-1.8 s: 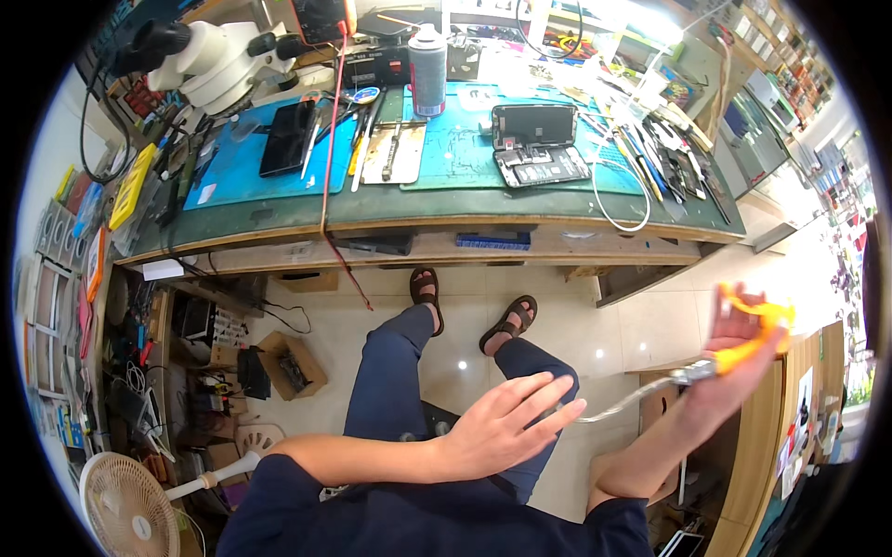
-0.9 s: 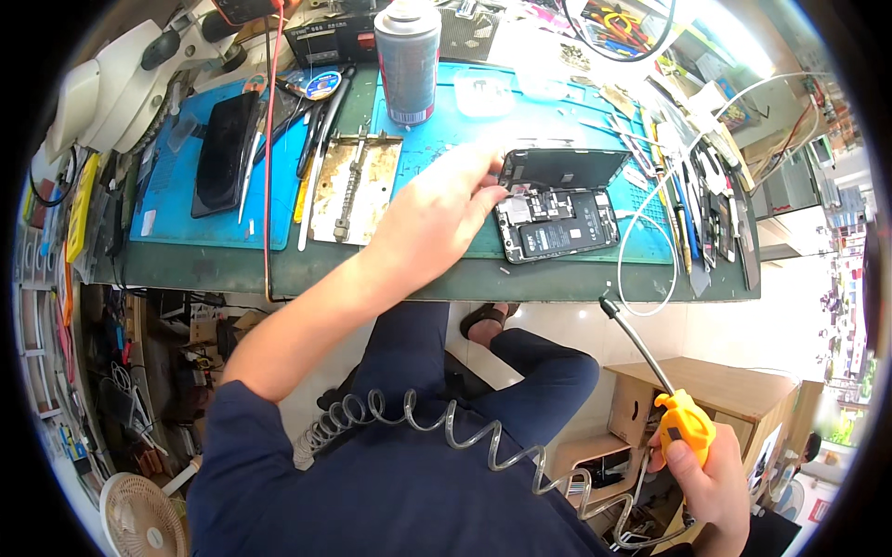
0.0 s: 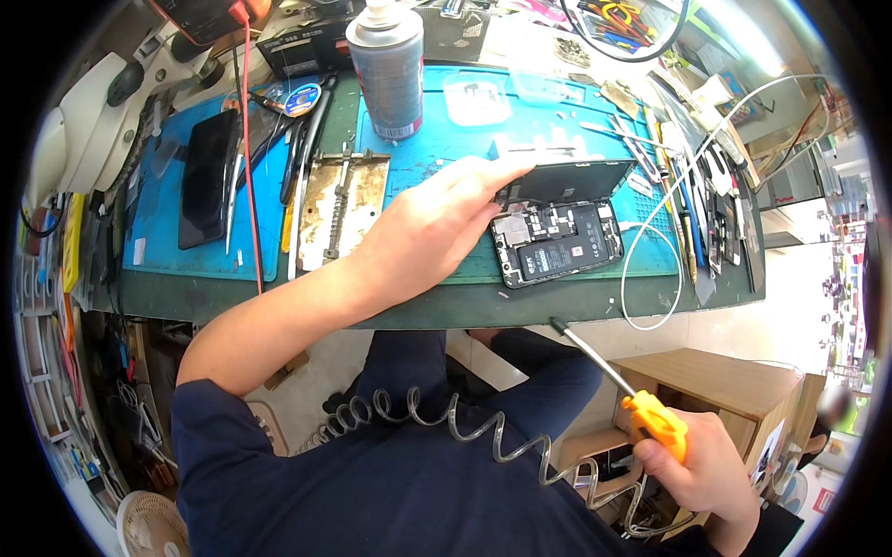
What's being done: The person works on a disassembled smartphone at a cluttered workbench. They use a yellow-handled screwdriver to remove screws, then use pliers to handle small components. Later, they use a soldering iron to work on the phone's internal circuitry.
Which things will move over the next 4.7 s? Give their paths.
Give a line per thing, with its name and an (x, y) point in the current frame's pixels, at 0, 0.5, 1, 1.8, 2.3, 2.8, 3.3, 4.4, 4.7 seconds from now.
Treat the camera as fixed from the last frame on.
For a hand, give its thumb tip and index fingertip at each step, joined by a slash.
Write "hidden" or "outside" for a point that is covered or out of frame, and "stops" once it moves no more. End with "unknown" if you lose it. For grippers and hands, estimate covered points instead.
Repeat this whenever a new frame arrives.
yellow air blow gun with coiled hose: (655, 421) (673, 411) (657, 427) (695, 355) (688, 365) (704, 345) (695, 335) (657, 364) (644, 372)
right hand: (643, 446)/(652, 437) (643, 445)/(648, 424) (637, 454)/(648, 447) (673, 386)/(681, 398) (679, 380)/(687, 397) (688, 365)/(694, 388) (683, 352)/(689, 370) (636, 406)/(655, 401) (632, 399)/(652, 393)

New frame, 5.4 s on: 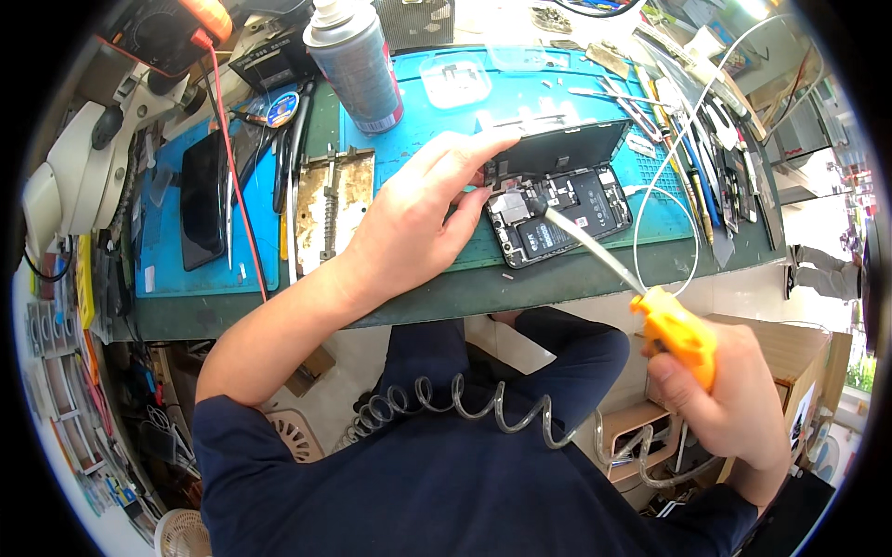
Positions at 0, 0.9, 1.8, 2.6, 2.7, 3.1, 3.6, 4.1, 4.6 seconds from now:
yellow air blow gun with coiled hose: (675, 327) (686, 319) (662, 358) (648, 332) (664, 311) (673, 330) (715, 308) (714, 321) (680, 328)
left hand: (476, 195)/(513, 141) (468, 191)/(512, 139) stops
right hand: (648, 367)/(656, 351) (661, 365)/(675, 363) (645, 396)/(660, 389) (636, 368)/(652, 365) (642, 357)/(653, 352) (667, 352)/(669, 346) (695, 343)/(703, 351) (685, 370)/(694, 372) (650, 384)/(666, 378)

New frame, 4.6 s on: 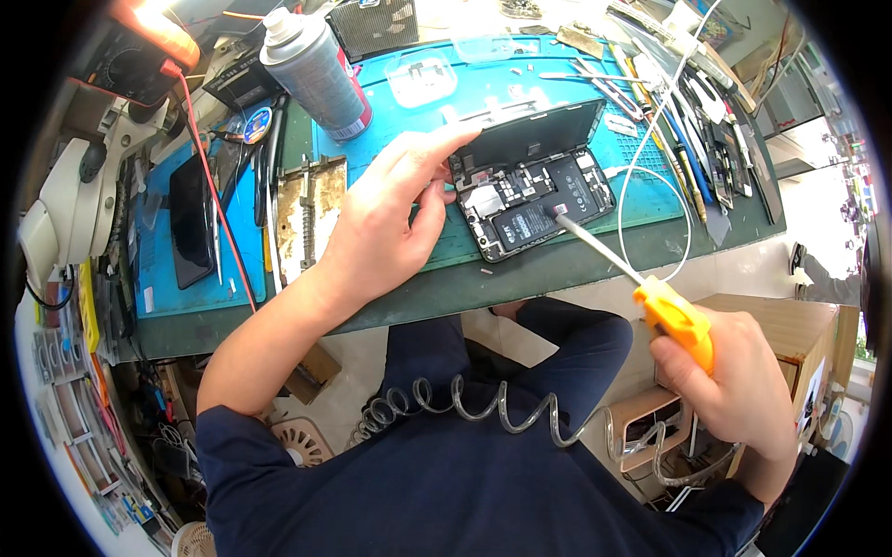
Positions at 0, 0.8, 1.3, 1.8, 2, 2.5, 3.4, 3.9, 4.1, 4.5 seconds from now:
yellow air blow gun with coiled hose: (673, 315) (687, 342) (725, 297) (666, 344) (689, 352) (569, 443) (284, 548) outside outside outside
opened black smartphone: (535, 184) (535, 185) (534, 185) (538, 184) (532, 186) (525, 169) hidden hidden hidden hidden
left hand: (435, 188)/(474, 130) (435, 188)/(473, 128) (434, 187)/(473, 129) (437, 185)/(477, 128) (432, 191)/(468, 129) (433, 160)/(449, 85) (287, 527)/(283, 530) outside (270, 556)/outside (322, 545)/outside
right hand: (643, 375)/(662, 368) (682, 358)/(689, 359) (706, 330)/(714, 352) (654, 375)/(667, 365) (660, 381)/(656, 363) (554, 428)/(554, 369) (309, 440)/(271, 415) (364, 397)/(336, 369) (347, 403)/(325, 373) (332, 399)/(311, 371)

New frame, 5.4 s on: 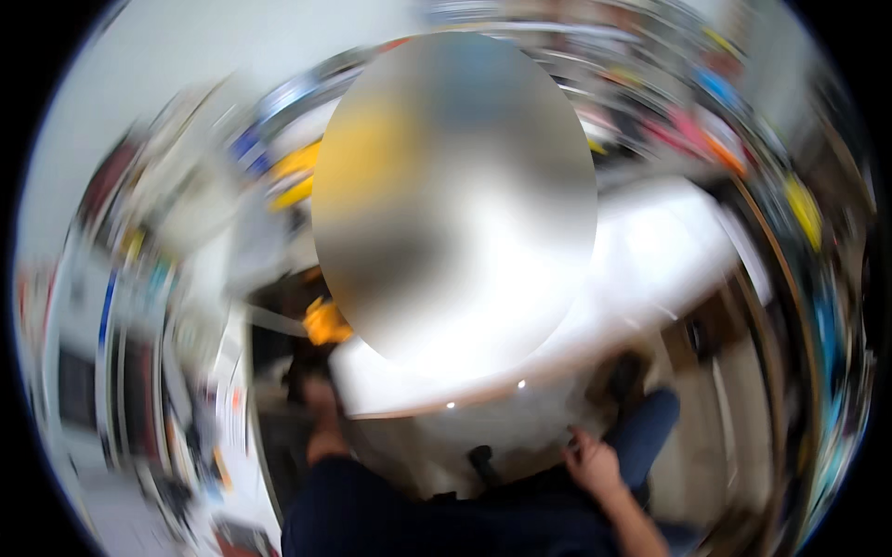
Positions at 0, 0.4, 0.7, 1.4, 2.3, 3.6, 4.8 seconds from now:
left hand: (312, 363)/(297, 360) (522, 426)/(528, 417) (663, 425)/(669, 416) unknown
right hand: (561, 457)/(569, 435) (680, 506)/(685, 498) outside unknown

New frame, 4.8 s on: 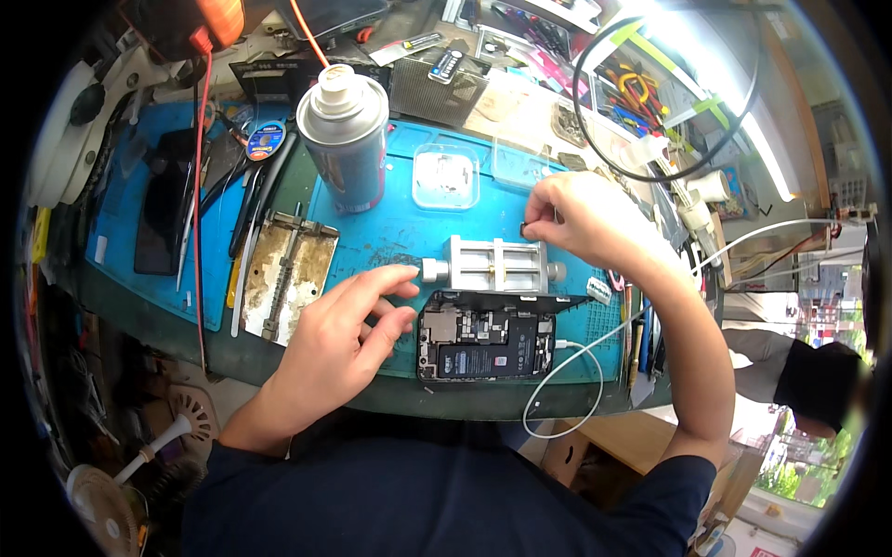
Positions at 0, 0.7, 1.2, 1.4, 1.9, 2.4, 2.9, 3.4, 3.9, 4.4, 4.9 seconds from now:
yellow-handled pliers: hidden hidden hidden (623, 82) (707, 174) (472, 459) (398, 442) (430, 449) stops
small black phone component: (527, 228) (555, 443) (571, 399) (554, 403) (519, 451) (482, 498) (439, 462) (474, 439) (480, 431) (478, 422) (482, 427)
left hand: (400, 313)/(411, 272) (537, 455)/(558, 436) (554, 395)/(572, 395) (535, 398)/(554, 395) (485, 438)/(502, 433) (469, 493)/(476, 491) (427, 458)/(434, 455) (427, 459)/(450, 427) (441, 462)/(460, 436) stops
right hand: (532, 232)/(541, 223) (556, 452)/(571, 447) (693, 214)/(691, 208) (641, 96)/(644, 109) (712, 180)/(713, 175) (504, 470)/(513, 463) (443, 470)/(442, 447) (469, 446)/(479, 437) (473, 437)/(486, 428) stops

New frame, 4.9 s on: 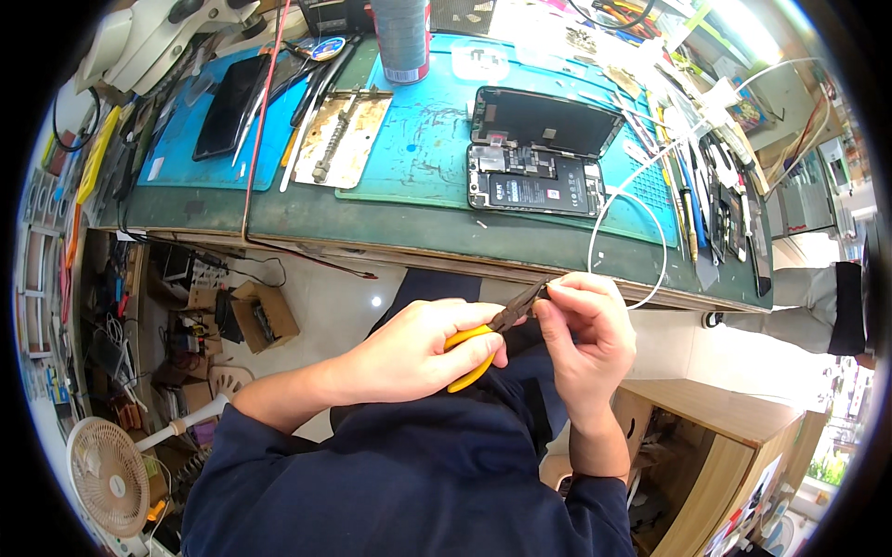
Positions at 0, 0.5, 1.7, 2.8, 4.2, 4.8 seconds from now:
yellow-handled pliers: (491, 330) (503, 329) (428, 282) stops
tan precision screwdriver: (690, 224) (690, 224) (492, 184) (468, 187) (474, 177) (505, 164)
small black phone component: (544, 291) (545, 285) (454, 231) (455, 232) (454, 225) (454, 224)
left hand: (491, 342)/(516, 319) (499, 305)/(511, 340) (414, 259)/(469, 267) stops
right hand: (536, 306)/(551, 288) (560, 297)/(577, 272) (475, 197)/(513, 108) (450, 209)/(461, 125) (456, 188)/(482, 83) (477, 171)/(532, 66)

